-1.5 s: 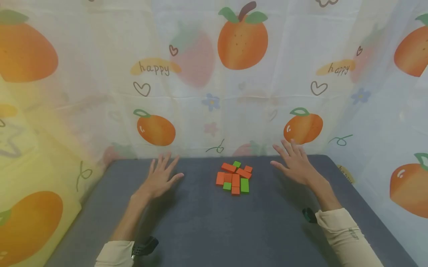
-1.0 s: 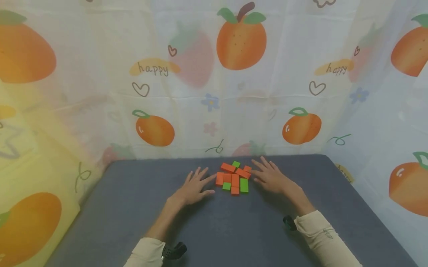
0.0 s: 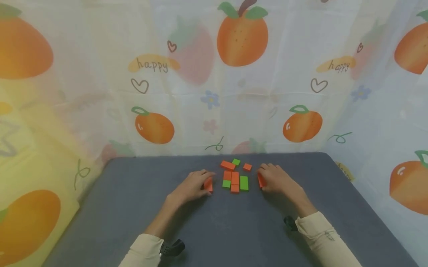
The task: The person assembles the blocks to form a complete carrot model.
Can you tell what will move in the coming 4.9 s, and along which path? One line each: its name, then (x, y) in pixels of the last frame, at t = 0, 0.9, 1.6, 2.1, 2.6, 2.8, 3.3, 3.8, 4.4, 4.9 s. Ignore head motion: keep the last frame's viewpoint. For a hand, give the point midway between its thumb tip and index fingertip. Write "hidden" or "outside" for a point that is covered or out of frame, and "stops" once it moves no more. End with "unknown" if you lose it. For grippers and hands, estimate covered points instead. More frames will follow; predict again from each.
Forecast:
long orange rectangular block: (209, 185) (219, 215) stops
long orange rectangular block: (261, 180) (229, 216) stops
long orange rectangular block: (235, 178) (235, 178) (235, 178) (235, 178) (235, 178) (235, 178) (235, 178) (235, 178) (236, 177) (241, 184)
left hand: (210, 184) (220, 214) (223, 211) (224, 210) (224, 209) (222, 208) (220, 226) stops
right hand: (255, 181) (221, 217) (219, 215) (220, 216) (220, 214) (225, 199) (230, 178) (228, 177) (228, 174) (235, 184)

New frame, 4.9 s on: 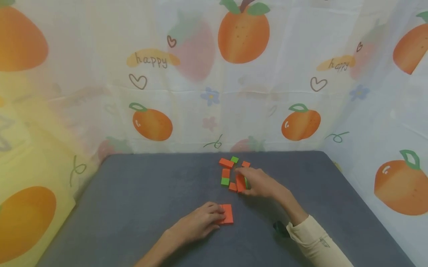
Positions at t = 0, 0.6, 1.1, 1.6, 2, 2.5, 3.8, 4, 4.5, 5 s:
long orange rectangular block: (240, 182) (238, 212) stops
small orange square block: (233, 187) (233, 187) (233, 187) (233, 187) (233, 187) (232, 186) (235, 211) (231, 226) (227, 231) (226, 228)
right hand: (234, 182) (230, 210) (227, 210) (224, 209) (225, 206) (228, 189) (231, 211) (225, 225) (219, 225) (219, 225)

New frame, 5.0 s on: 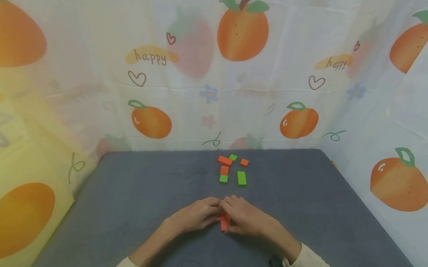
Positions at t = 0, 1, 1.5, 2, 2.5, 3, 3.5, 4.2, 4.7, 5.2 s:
small orange square block: (244, 162) (244, 162) (245, 162) (245, 163) (250, 169) (252, 176) (242, 208) (235, 224) stops
right hand: (217, 222) (218, 221) (235, 176) (244, 167) (244, 170) (247, 179) (237, 210) (228, 223) stops

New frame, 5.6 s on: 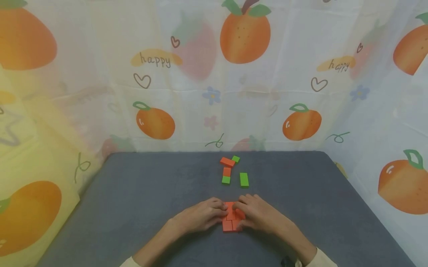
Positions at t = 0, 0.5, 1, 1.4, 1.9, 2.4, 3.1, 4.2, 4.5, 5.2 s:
long orange rectangular block: (227, 162) (227, 162) (230, 163) (249, 169) (260, 178) (260, 197) (235, 236) (231, 236) stops
right hand: (232, 218) (234, 177) (228, 165) (247, 171) (257, 180) (258, 199) (235, 241) (230, 241) (230, 228) (222, 170)

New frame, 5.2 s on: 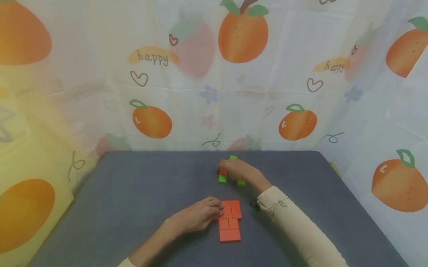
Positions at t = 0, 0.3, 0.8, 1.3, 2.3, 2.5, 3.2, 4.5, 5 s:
orange triangular block: (223, 171) (225, 172) (238, 188) (232, 244) stops
right hand: (219, 170) (223, 171) (229, 193) (224, 249) (221, 252) (220, 252) (219, 248) (225, 213) (233, 182)

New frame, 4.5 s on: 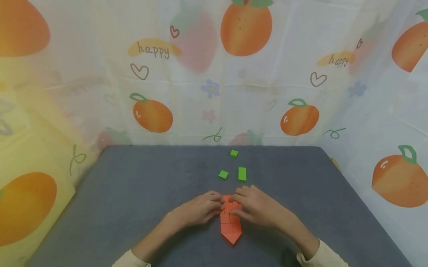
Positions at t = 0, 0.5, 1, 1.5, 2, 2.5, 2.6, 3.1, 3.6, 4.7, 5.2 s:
long green rectangular block: (242, 174) (242, 175) (239, 179) (227, 189) stops
small green square block: (223, 174) (223, 174) (223, 174) (223, 174) (223, 174) (223, 174) (223, 174) (223, 176) (238, 180) (238, 185) (236, 184)
right hand: (227, 208) (234, 177) (238, 183) (225, 188) (223, 189) (223, 188) (223, 184) (222, 174) (236, 179) (233, 187) (235, 198)

